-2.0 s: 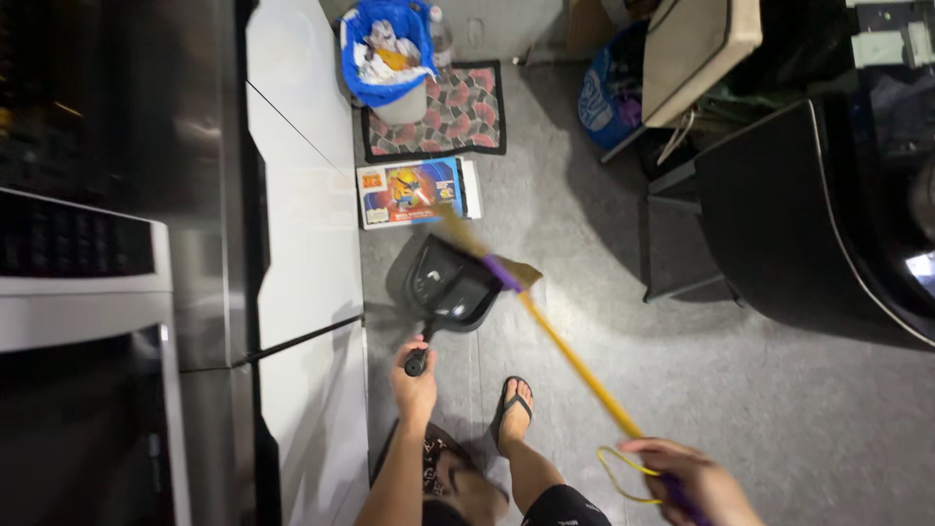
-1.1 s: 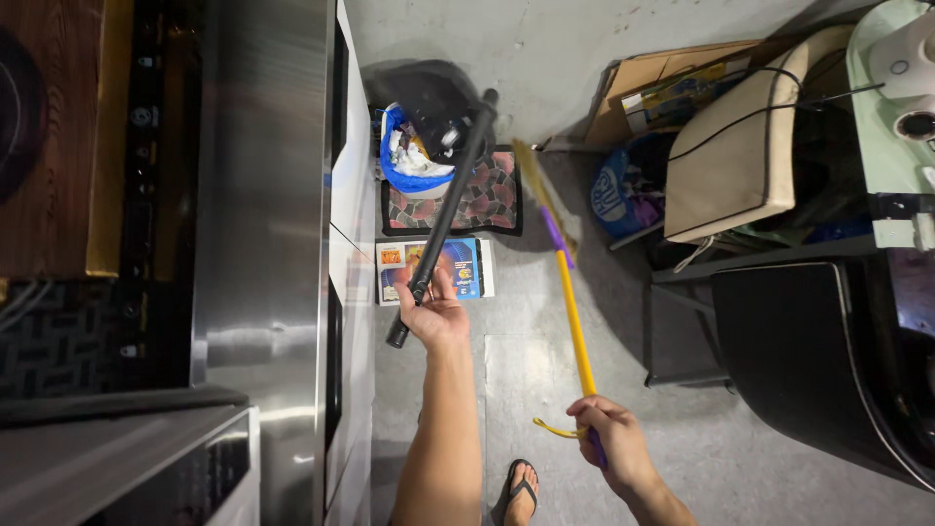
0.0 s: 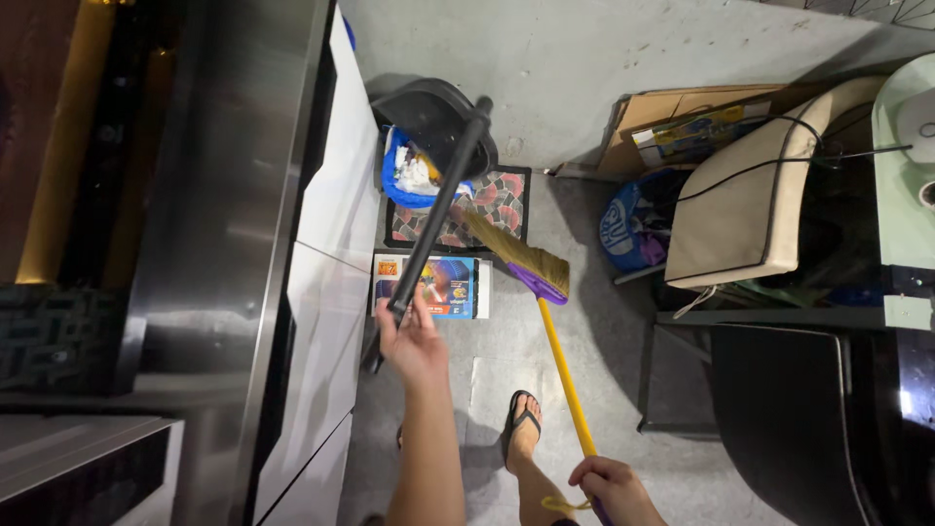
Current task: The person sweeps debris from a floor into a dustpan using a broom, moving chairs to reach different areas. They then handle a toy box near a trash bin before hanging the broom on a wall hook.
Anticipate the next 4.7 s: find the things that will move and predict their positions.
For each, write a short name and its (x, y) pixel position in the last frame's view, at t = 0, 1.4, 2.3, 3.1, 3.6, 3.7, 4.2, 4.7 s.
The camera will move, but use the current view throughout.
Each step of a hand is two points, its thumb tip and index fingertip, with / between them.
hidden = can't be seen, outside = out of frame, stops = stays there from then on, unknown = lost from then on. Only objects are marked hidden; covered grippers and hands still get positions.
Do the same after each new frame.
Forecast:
straw broom with yellow handle: (542, 300) (506, 392) (391, 400) (401, 390) stops
black long-handled dustpan: (446, 134) (426, 399) (380, 368) (382, 350) stops
Minions toy box: (430, 286) (430, 286) (430, 286) (430, 286) (433, 290) (432, 287) (449, 264) (490, 275)
left hand: (377, 313)/(388, 298) (405, 427)/(418, 414) (378, 419)/(340, 408) (475, 344)/(452, 315) (473, 341)/(473, 310) (478, 340)/(478, 309) (479, 300)/(459, 279) (474, 294)/(448, 268)
right hand: (584, 482)/(575, 486) (490, 501)/(479, 474) (369, 436)/(363, 384) (487, 306)/(500, 303) (494, 301)/(496, 302) (490, 307)/(492, 308) (503, 252)/(499, 253) (519, 285)/(543, 251)

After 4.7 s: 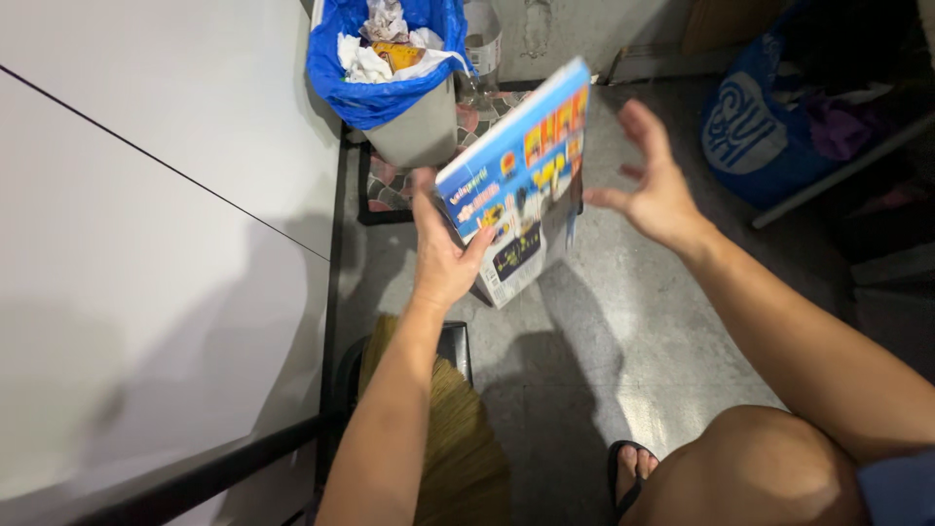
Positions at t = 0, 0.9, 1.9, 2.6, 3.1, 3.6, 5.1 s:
straw broom with yellow handle: (446, 446) (446, 446) (446, 446) (446, 446) (446, 446) (446, 446) outside
Minions toy box: (519, 183) (547, 214) (559, 185) (566, 11) (569, 27) (565, 14) (565, 14)
left hand: (489, 228)/(423, 174) (542, 249)/(452, 167) (537, 221)/(493, 144) (542, 244)/(513, 206) (559, 243)/(514, 195) (548, 232)/(480, 181) unknown
right hand: (588, 200)/(630, 105) (598, 180)/(604, 175) (613, 204)/(599, 135) (602, 41)/outside (591, 77)/(594, 34) (531, 143)/(525, 98) outside

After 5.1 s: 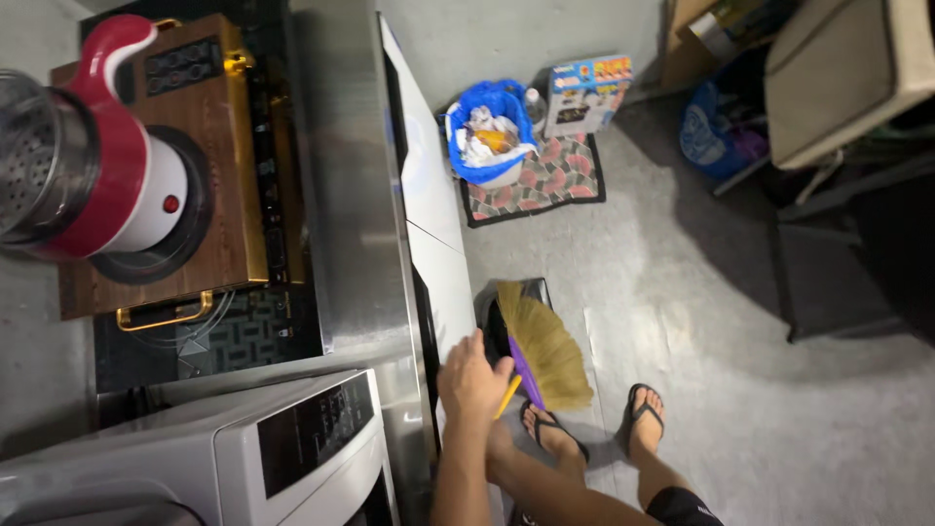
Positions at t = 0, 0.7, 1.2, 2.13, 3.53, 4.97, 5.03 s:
straw broom with yellow handle: (523, 374) (647, 266) (584, 262) (563, 400) (776, 435) outside outside
black long-handled dustpan: (500, 321) (516, 332) (526, 346) (535, 418) (638, 362) outside outside
left hand: (507, 363)/(475, 335) (491, 364)/(476, 345) (515, 432)/(511, 433) (563, 500)/(549, 497) (662, 411)/(670, 401) outside outside
right hand: (457, 432)/(457, 434) (649, 357)/(656, 347) (602, 358)/(601, 356) (677, 494)/(669, 482) outside outside outside

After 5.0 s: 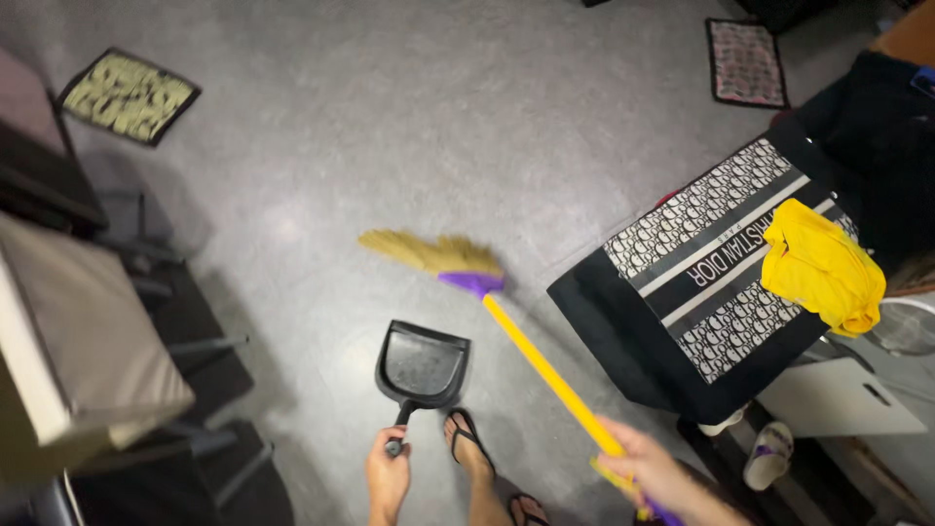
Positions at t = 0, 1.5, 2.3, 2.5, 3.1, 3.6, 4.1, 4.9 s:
straw broom with yellow handle: (488, 300) (749, 70) (571, 140) (595, 72) (671, 21) (533, 43) outside outside
black long-handled dustpan: (422, 367) (552, 190) (546, 166) (533, 147) (471, 78) (464, 38) outside outside
left hand: (406, 451)/(402, 441) (511, 238)/(517, 229) (520, 201)/(528, 194) (504, 189)/(512, 182) (455, 123)/(459, 118) (447, 70)/(448, 63) (438, 26)/(436, 21) outside
right hand: (599, 460)/(589, 426) (731, 115)/(728, 118) (672, 184)/(654, 195) (685, 140)/(670, 151) (660, 76)/(656, 78) (553, 92)/(554, 94) outside outside

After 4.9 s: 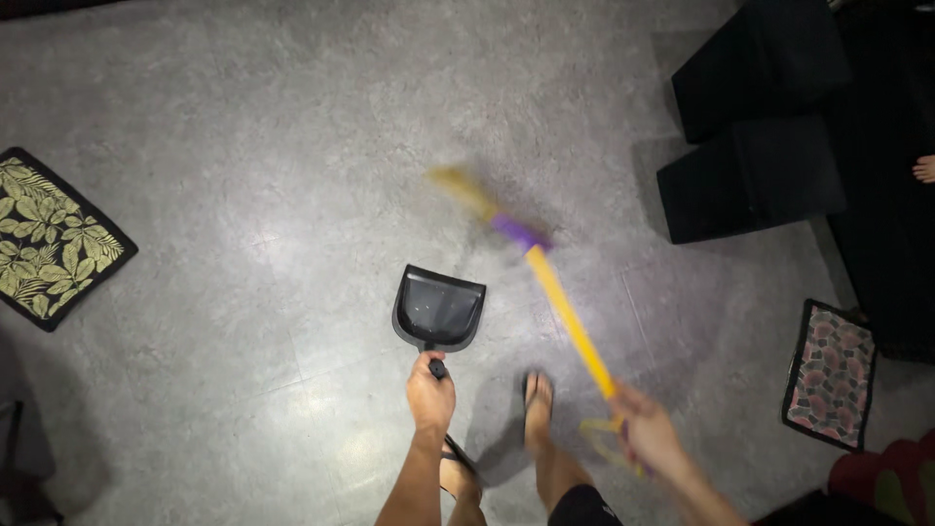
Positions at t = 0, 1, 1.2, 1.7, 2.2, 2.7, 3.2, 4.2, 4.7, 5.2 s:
straw broom with yellow handle: (533, 251) (581, 8) outside outside outside outside outside outside outside outside
black long-handled dustpan: (440, 310) (443, 101) (427, 73) outside outside (378, 14) (361, 26) stops
left hand: (439, 370)/(441, 357) (447, 160)/(440, 152) (441, 131)/(438, 123) (439, 39)/(435, 37) (426, 27)/(418, 23) (400, 65)/(392, 57) (389, 69)/(380, 62) stops
right hand: (612, 401)/(608, 383) (664, 95)/(655, 95) (657, 37)/(652, 42) (508, 23)/(508, 16) outside (464, 39)/(459, 35) outside outside outside outside

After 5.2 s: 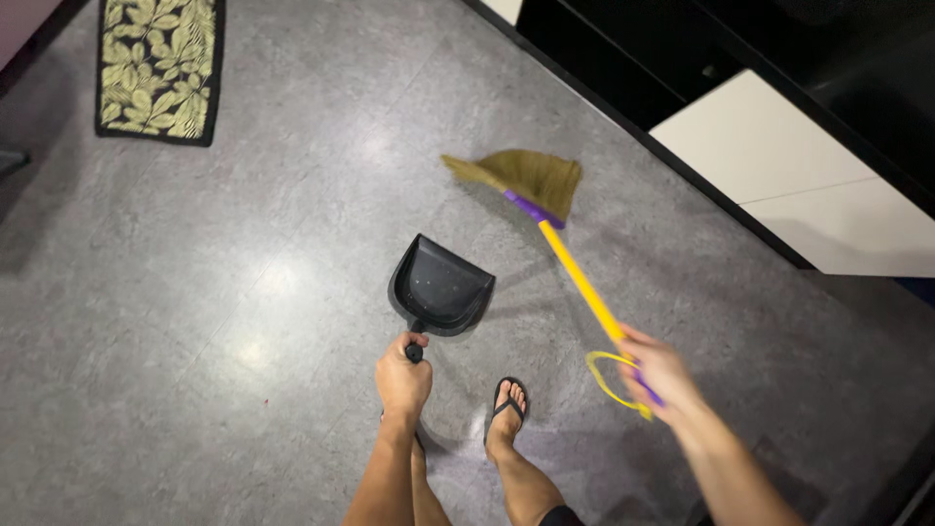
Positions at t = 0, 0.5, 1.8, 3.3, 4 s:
straw broom with yellow handle: (544, 224) (522, 238) (264, 336) outside outside
black long-handled dustpan: (440, 288) (438, 293) (168, 414) outside outside
left hand: (416, 365)/(422, 343) (416, 350)/(422, 331) (178, 491)/(172, 472) outside outside
right hand: (620, 338)/(611, 320) (554, 357)/(553, 345) (345, 422)/(347, 397) outside outside

